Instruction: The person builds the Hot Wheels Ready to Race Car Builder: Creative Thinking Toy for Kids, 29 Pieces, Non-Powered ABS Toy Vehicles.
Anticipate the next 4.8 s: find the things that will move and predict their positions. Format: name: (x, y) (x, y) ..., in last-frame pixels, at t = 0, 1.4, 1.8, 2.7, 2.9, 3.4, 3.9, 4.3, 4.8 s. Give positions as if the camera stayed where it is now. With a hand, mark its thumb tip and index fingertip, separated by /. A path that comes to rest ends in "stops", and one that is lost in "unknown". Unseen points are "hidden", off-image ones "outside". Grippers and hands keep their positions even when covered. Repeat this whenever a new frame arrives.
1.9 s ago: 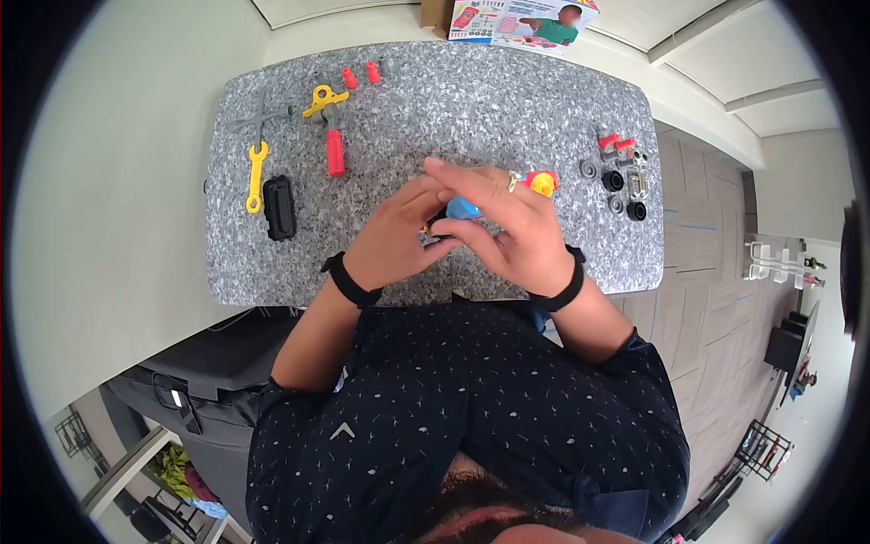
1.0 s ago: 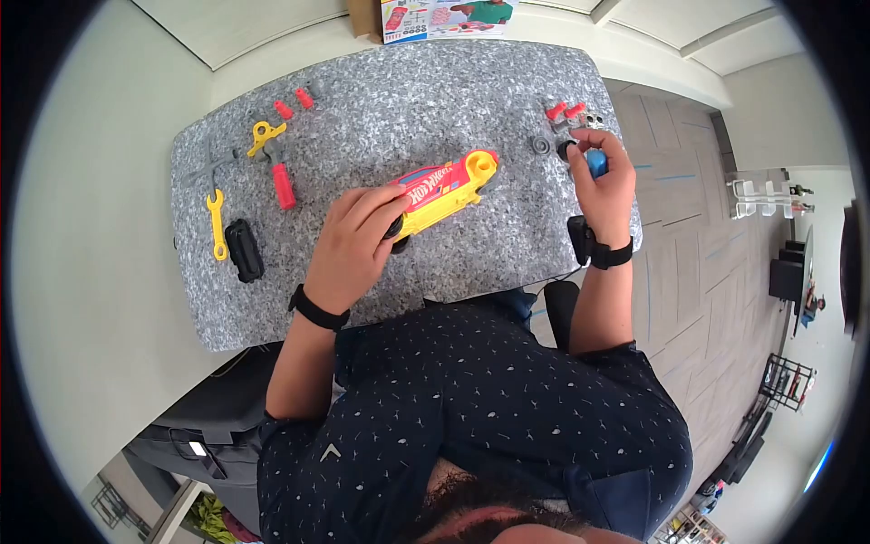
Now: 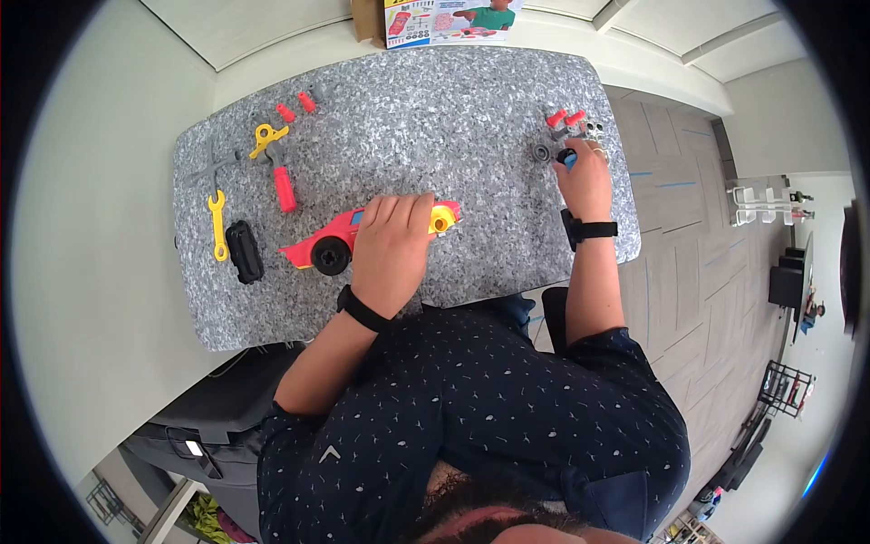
blue toy screwdriver: (571, 160) (493, 224) (546, 157) (471, 213) (473, 217) (473, 218) (546, 184) (578, 138) (516, 195)
black toy tire: (565, 158) (437, 219) (436, 221) (431, 222) (431, 224) (433, 220) stops
gray wheel rim: (541, 152) (541, 152) (540, 154) (435, 221) stops
gray toy screw: (560, 133) (560, 133) (560, 133) (560, 133) (560, 133) (560, 133) (560, 133) (564, 132) (459, 182)
left hand: (430, 235)/(432, 195) (432, 235)/(431, 185) (449, 242)/(433, 190) (436, 241)/(433, 189) (437, 242)/(432, 191) (433, 236)/(433, 188) (445, 244)/(439, 191) (450, 246)/(439, 193) (456, 242)/(443, 169)
right hand: (560, 165)/(568, 143) (458, 240)/(459, 199) (528, 167)/(540, 141) (437, 219)/(441, 205) (442, 223)/(441, 208) (431, 241)/(439, 206) (517, 171)/(528, 151) (561, 134)/(573, 125) (472, 206)/(478, 192)

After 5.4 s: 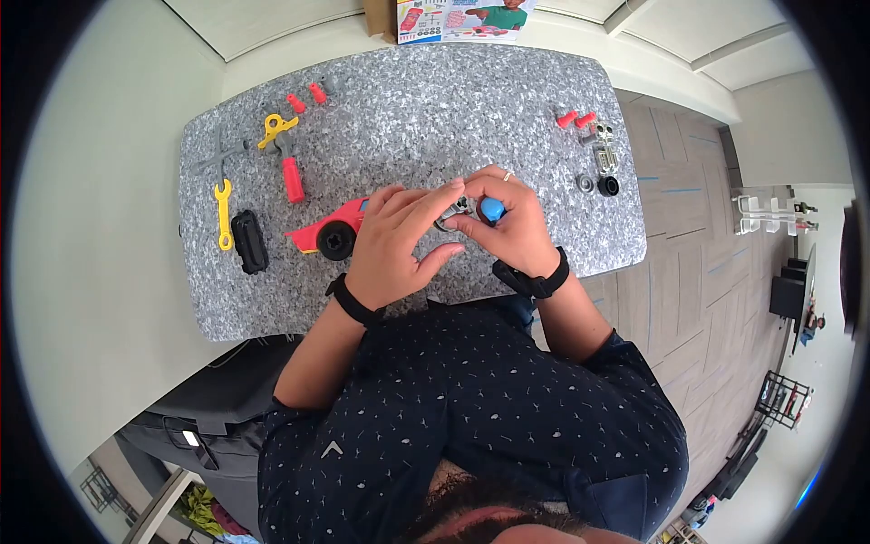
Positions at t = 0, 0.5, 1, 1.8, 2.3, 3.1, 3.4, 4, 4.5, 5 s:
red and yellow toy car: (379, 223) (378, 223) (379, 223) (381, 221) (381, 220) (381, 221) (380, 221) (428, 203) (461, 209) (449, 205)
blue toy screwdriver: (491, 211) (496, 207) (478, 204) (469, 202) (465, 202) (471, 197) (477, 196) (528, 218) (533, 217) (618, 191)
black toy tire: (450, 216) (451, 216) (448, 216) hidden hidden (450, 219) (440, 221) (413, 229) hidden hidden
gray wheel rim: (450, 216) (450, 215) (448, 218) hidden hidden (451, 219) (442, 223) (420, 235) hidden hidden
gray toy screw: (461, 205) (454, 210) (449, 213) hidden hidden hidden hidden (419, 241) hidden hidden
left hand: (457, 248)/(461, 188) (454, 247)/(456, 189) (463, 239)/(451, 200) (455, 217)/(458, 188) (448, 222)/(453, 198) (458, 238)/(463, 186) (440, 230)/(454, 186) (420, 240)/(396, 176) (420, 250)/(414, 219) (408, 251)/(399, 217)
right hand: (451, 223)/(459, 202) (463, 219)/(462, 193) (504, 196)/(463, 196) (458, 234)/(449, 165) (465, 217)/(454, 178) (458, 215)/(451, 166) (468, 206)/(473, 154) (480, 238)/(487, 177) (495, 223)/(507, 181) (603, 196)/(612, 174)

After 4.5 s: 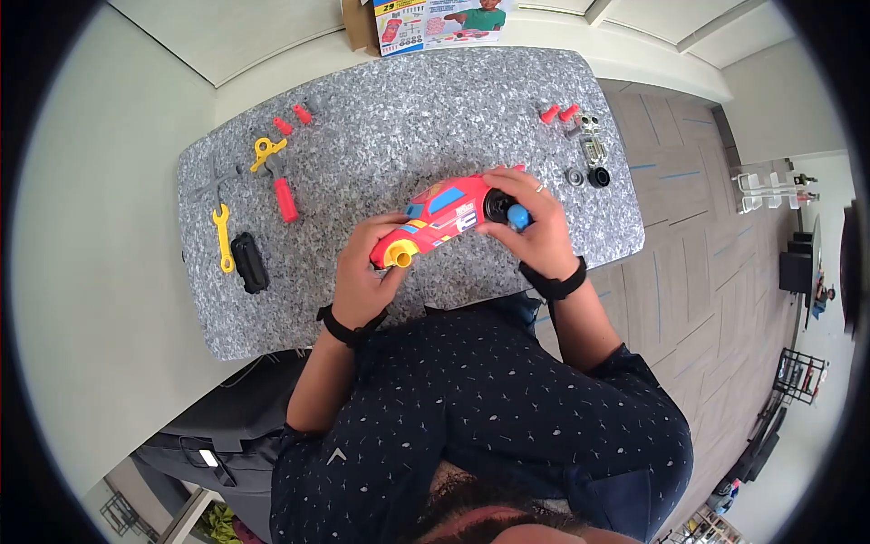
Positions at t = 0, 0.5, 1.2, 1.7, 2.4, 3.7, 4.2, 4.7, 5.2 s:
red and yellow toy car: (446, 215) (435, 213) (433, 212) (431, 212) stops
blue toy screwdriver: (518, 216) (609, 181) (441, 263) (601, 187) (569, 181) (406, 258) (408, 260) (403, 248) (600, 146)
black toy tire: (598, 177) (597, 177) (384, 265) (376, 256) (368, 258) stops
gray wheel rim: (574, 177) (574, 177) (574, 177) (570, 177) (528, 174) (372, 257) (374, 257) (369, 258) (379, 255)
left hand: (410, 258)/(401, 229) (399, 260)/(387, 228) (406, 270)/(395, 229) (396, 259)/(385, 217) (401, 271)/(386, 215) (396, 271)/(382, 219) (398, 266)/(380, 214) (393, 272)/(381, 214) (393, 273)/(384, 216)
right hand: (481, 226)/(488, 183) (594, 188)/(602, 165) (404, 289)/(408, 258) (573, 191)/(584, 171) (538, 179)/(534, 164) (385, 274)/(377, 246) (387, 271)/(381, 247) (382, 268)/(368, 243) (581, 145)/(585, 130)

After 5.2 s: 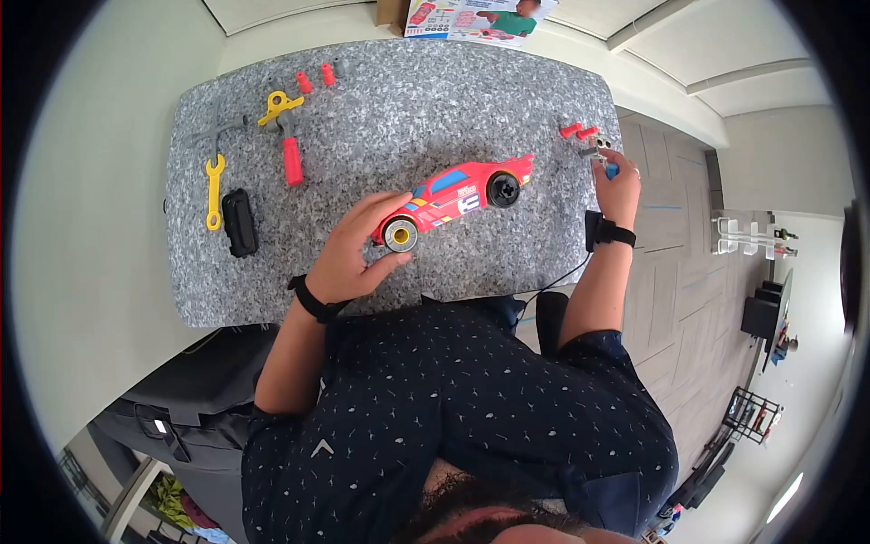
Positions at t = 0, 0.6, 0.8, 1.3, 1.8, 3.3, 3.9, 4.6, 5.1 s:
blue toy screwdriver: (612, 170) (600, 169) (532, 220) (443, 238) hidden (395, 201) (390, 216) (558, 176) (541, 189)
gray toy screw: (589, 151) (586, 153) (544, 170) (397, 240) hidden hidden hidden (398, 249) hidden
left hand: (407, 257)/(410, 196) (412, 250)/(408, 192) (408, 242)/(406, 193) (400, 246)/(406, 202) (415, 247)/(409, 207) (401, 240)/(391, 192) (399, 231)/(393, 200) (397, 243)/(407, 207) (368, 232)/(402, 201)
right hand: (595, 165)/(600, 152) (568, 157)/(577, 136) (492, 224)/(470, 206) (408, 252)/(401, 224) (434, 260)/(386, 258) (389, 240)/(346, 206) (371, 238)/(346, 193) (531, 164)/(535, 159) (516, 191)/(519, 180)

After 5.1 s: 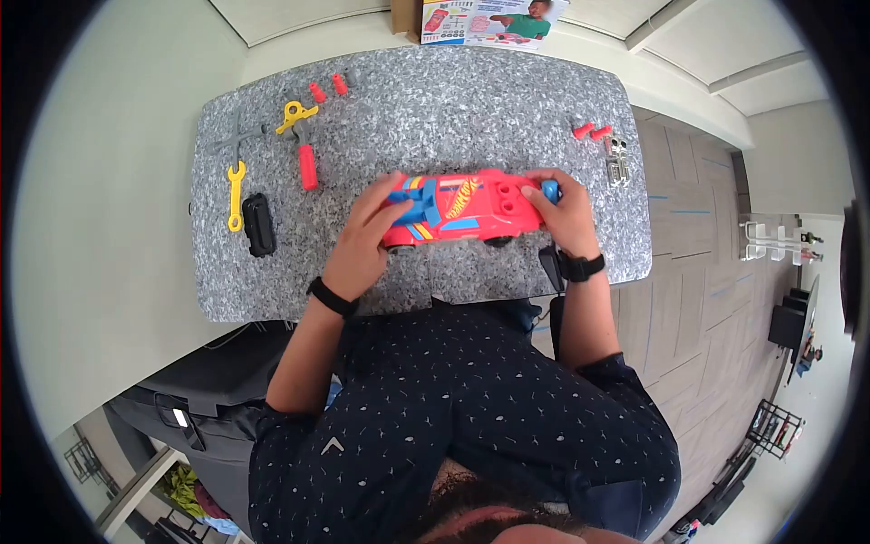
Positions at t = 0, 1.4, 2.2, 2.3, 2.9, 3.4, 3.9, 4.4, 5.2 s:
red and yellow toy car: (459, 207) (450, 193) (451, 191) (449, 191) (450, 192) (433, 195) stops
blue toy screwdriver: (551, 190) (544, 190) (461, 205) (455, 208) (462, 205) (634, 159) (592, 180) (503, 232) (510, 184)
chrome toy engine: (617, 171) (514, 187) (409, 195) (405, 196) (407, 199) (384, 202) (380, 198) (380, 198) (372, 200)
chrome toy exhaust piece: (617, 146) (617, 146) (617, 146) (617, 146) (617, 146) (618, 146) (572, 165) (461, 210) (475, 187)
left hand: (378, 235)/(409, 204) (443, 247)/(452, 202) (403, 218)/(399, 173) (403, 218)/(398, 172) (395, 213)/(403, 186) (374, 211)/(378, 180) (446, 247)/(455, 203) (436, 214)/(448, 205) (448, 218)/(452, 170)
right hand: (525, 193)/(529, 182) (507, 192)/(510, 181) (431, 211)/(433, 189) (429, 213)/(431, 188) (437, 210)/(437, 189) (612, 149)/(635, 147) (569, 176)/(572, 156) (472, 243)/(477, 182) (490, 205)/(478, 161)

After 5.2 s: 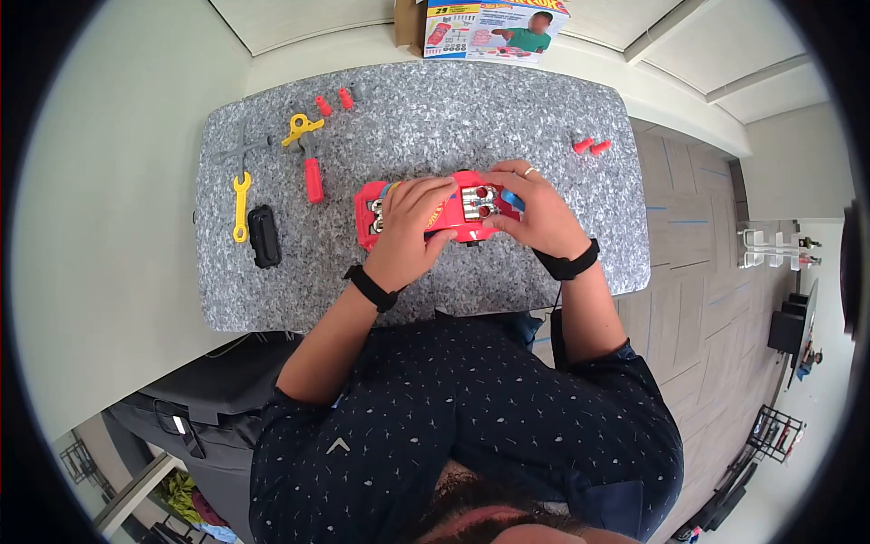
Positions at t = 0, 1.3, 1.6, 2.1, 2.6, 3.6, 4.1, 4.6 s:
red and yellow toy car: (438, 209) (403, 220) (393, 230) stops
blue toy screwdriver: (513, 200) (580, 157) (520, 194) (476, 211) (463, 191) (432, 195) (427, 189) (425, 195)
chrome toy engine: (379, 215) (341, 226) (336, 234) stops
chrome toy exhaust piece: (478, 203) (439, 214) (429, 224) (429, 224) (434, 225) stops
red toy screw: (582, 146) (552, 146) (470, 190) (427, 198) (432, 205) hidden hidden hidden
left hand: (452, 233)/(457, 187) (411, 246)/(412, 198) (429, 233)/(428, 190) (429, 208)/(430, 180) (425, 220)/(436, 199) (432, 217)/(429, 203) stops
right hand: (493, 220)/(482, 177) (554, 155)/(561, 146) (477, 202)/(484, 188) (446, 213)/(445, 200) (471, 188)/(459, 174) (429, 215)/(421, 184) (421, 205)/(424, 169) (414, 220)/(429, 188)

